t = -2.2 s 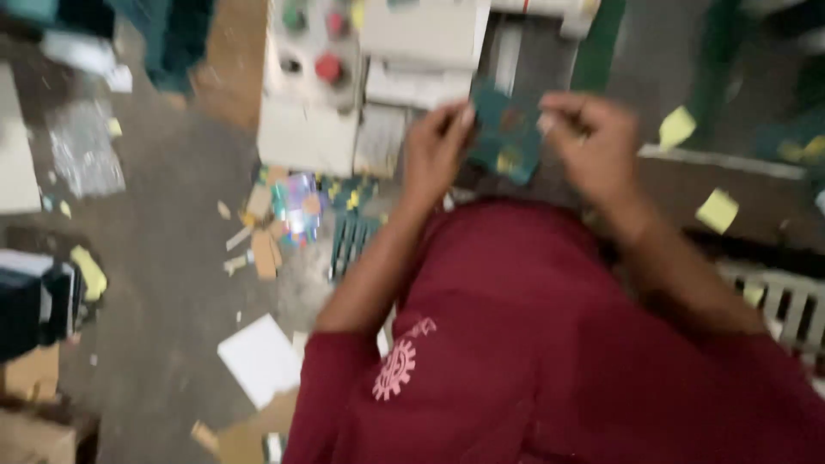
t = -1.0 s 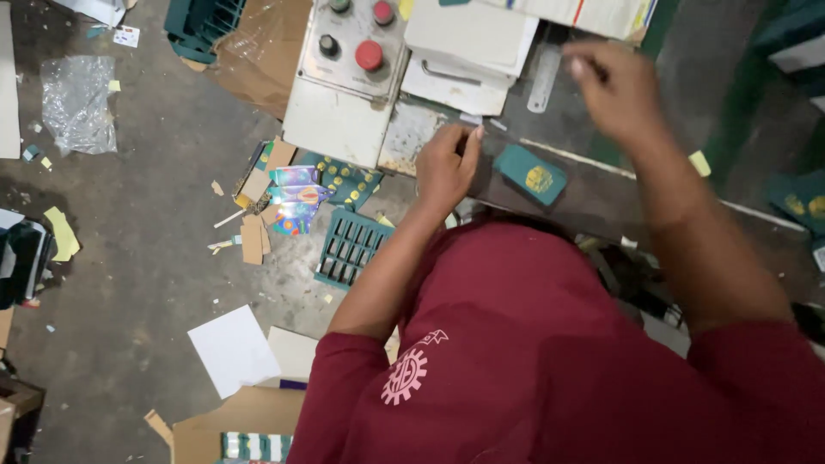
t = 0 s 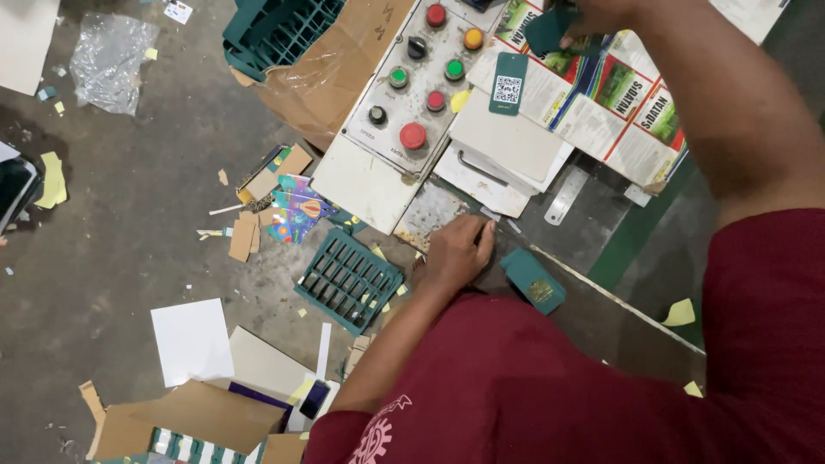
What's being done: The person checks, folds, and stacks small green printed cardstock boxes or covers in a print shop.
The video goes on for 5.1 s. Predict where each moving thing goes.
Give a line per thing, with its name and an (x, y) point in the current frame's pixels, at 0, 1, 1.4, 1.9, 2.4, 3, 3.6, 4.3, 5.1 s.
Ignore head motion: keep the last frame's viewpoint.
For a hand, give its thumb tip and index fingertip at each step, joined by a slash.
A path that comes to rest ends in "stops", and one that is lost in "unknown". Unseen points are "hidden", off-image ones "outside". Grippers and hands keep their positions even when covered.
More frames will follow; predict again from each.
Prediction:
small bundle of green cards: (549, 30) (574, 52) (455, 264) (447, 344) (493, 384) (491, 352) (451, 356) (433, 382) (463, 362)
left hand: (492, 224)/(481, 230) (487, 222)/(480, 225) (464, 246)/(463, 232) (448, 313)/(462, 292) (499, 369)/(521, 343) (441, 341)/(460, 314) (402, 294)/(427, 321) (412, 319)/(438, 355) (420, 336)/(433, 337)
right hand: (564, 40)/(555, 7) (566, 85)/(594, 68) (470, 277)/(469, 246) (436, 395)/(434, 301) (515, 393)/(490, 330) (515, 379)/(520, 355) (473, 389)/(461, 374) (470, 385)/(454, 375) (475, 380)/(474, 352)

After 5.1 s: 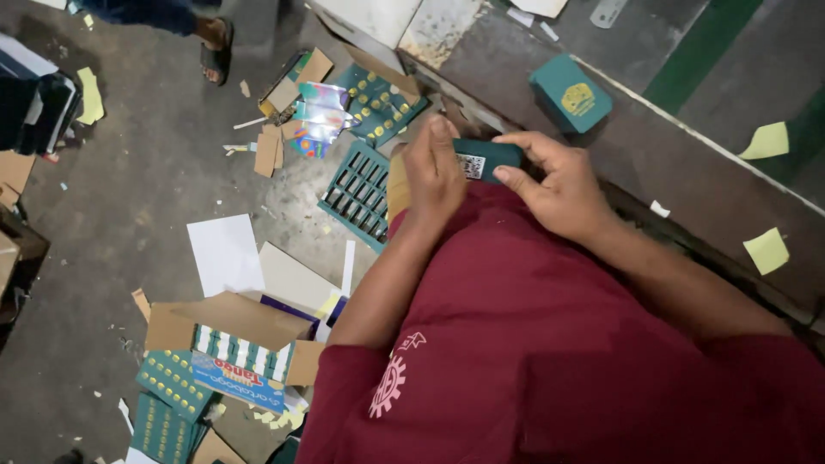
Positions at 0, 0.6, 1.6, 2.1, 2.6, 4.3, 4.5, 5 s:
small bundle of green cards: (485, 160) (547, 135) (599, 81) hidden hidden hidden hidden hidden
left hand: (432, 121)/(450, 142) (511, 127)/(514, 119) (542, 85)/(552, 31) (552, 103)/(567, 58) (546, 107)/(565, 43) (517, 41)/(500, 58) (519, 42)/(500, 61) (512, 44)/(494, 60)
right hand: (497, 180)/(498, 145) (576, 148)/(570, 119) (621, 114)/(639, 77) (597, 129)/(593, 105) (571, 162)/(586, 111) unknown

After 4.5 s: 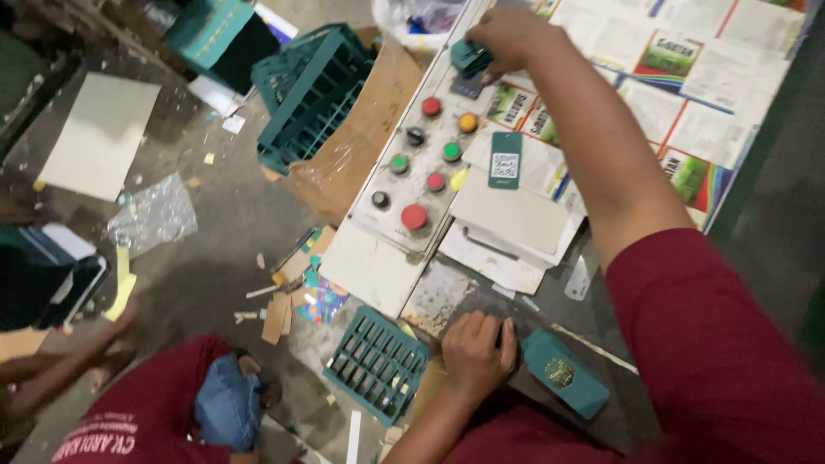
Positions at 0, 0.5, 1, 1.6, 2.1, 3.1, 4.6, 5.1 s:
small bundle of green cards: (470, 57) (465, 59) (455, 50) (465, 56) (476, 64) (454, 458) outside outside
left hand: (510, 319)/(496, 336) (504, 318)/(490, 332) (502, 318)/(487, 335) (502, 318)/(492, 331) (495, 321)/(483, 331) (461, 407)/(469, 380) (461, 437)/(491, 419) (422, 434)/(458, 436)
right hand: (492, 82)/(471, 41) (496, 84)/(454, 39) (480, 62)/(470, 49) (458, 29)/outside (490, 69)/(496, 4) outside outside outside/(503, 455)

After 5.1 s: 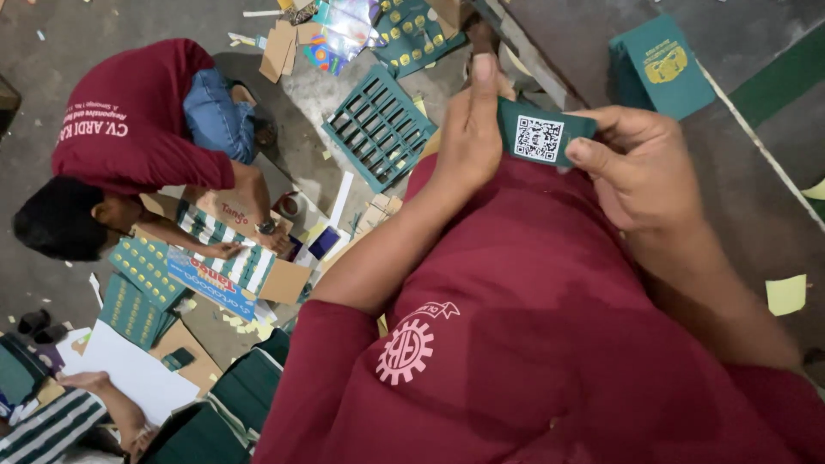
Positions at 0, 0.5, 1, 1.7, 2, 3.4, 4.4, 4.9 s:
main stack of green cards: (661, 68) (661, 68) (661, 68) (661, 68) (661, 68) (636, 67) (655, 72) (650, 95)
small bundle of green cards: (544, 137) (521, 148) (512, 150) (561, 155) (738, 69) hidden hidden hidden
left hand: (481, 67)/(508, 108) (513, 61)/(516, 127) (515, 65)/(520, 133) (534, 87)/(527, 109) (592, 43)/(582, 53) (614, 60)/(594, 19) (630, 91)/outside (621, 131)/(679, 45)
right hand: (574, 139)/(569, 118) (573, 150)/(556, 140) (576, 149)/(549, 146) (575, 169)/(570, 144) (724, 118)/(749, 95) (622, 97)/(678, 43) (623, 128)/(707, 27) (625, 138)/(686, 59)

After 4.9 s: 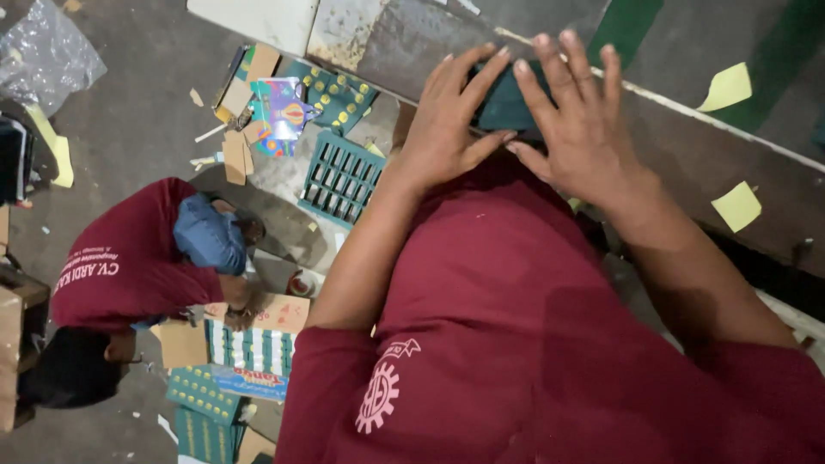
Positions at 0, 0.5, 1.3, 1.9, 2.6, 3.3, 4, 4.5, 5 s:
main stack of green cards: (513, 98) (523, 96) (529, 97) (528, 97) (532, 98) (533, 111) (424, 162) (406, 159) (418, 113)
single green card with QR code: hidden hidden hidden hidden hidden hidden hidden outside (487, 12)
left hand: (506, 136)/(505, 56) (515, 136)/(473, 44) (515, 128)/(480, 60) (514, 141)/(468, 64) (508, 134)/(478, 67) (511, 150)/(478, 64) (414, 187)/(401, 154) (395, 183)/(387, 154) (401, 147)/(396, 130)
right hand: (516, 138)/(520, 62) (517, 140)/(584, 37) (541, 123)/(579, 50) (525, 144)/(579, 52) (548, 133)/(582, 55) (559, 137)/(579, 58) unknown

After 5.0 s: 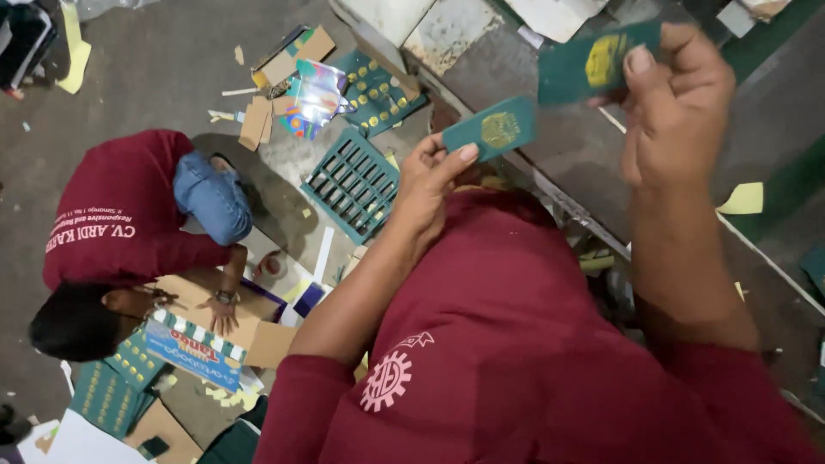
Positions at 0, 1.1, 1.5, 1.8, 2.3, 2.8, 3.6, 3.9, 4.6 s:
main stack of green cards: (490, 130) (490, 146) (529, 154) (594, 146) (597, 144) (596, 143) outside outside outside
single green card with QR code: (598, 63) (503, 137) (533, 160) hidden hidden hidden hidden hidden hidden
left hand: (467, 153)/(462, 139) (471, 163)/(464, 146) (494, 163)/(494, 140) (554, 176)/(572, 106) (562, 172)/(566, 102) (560, 166)/(569, 103) outside outside outside
right hand: (629, 59)/(637, 38) (525, 132)/(546, 132) (566, 160)/(560, 111) (611, 194)/(638, 116) (575, 179)/(659, 125) (589, 176)/(658, 133) outside outside outside

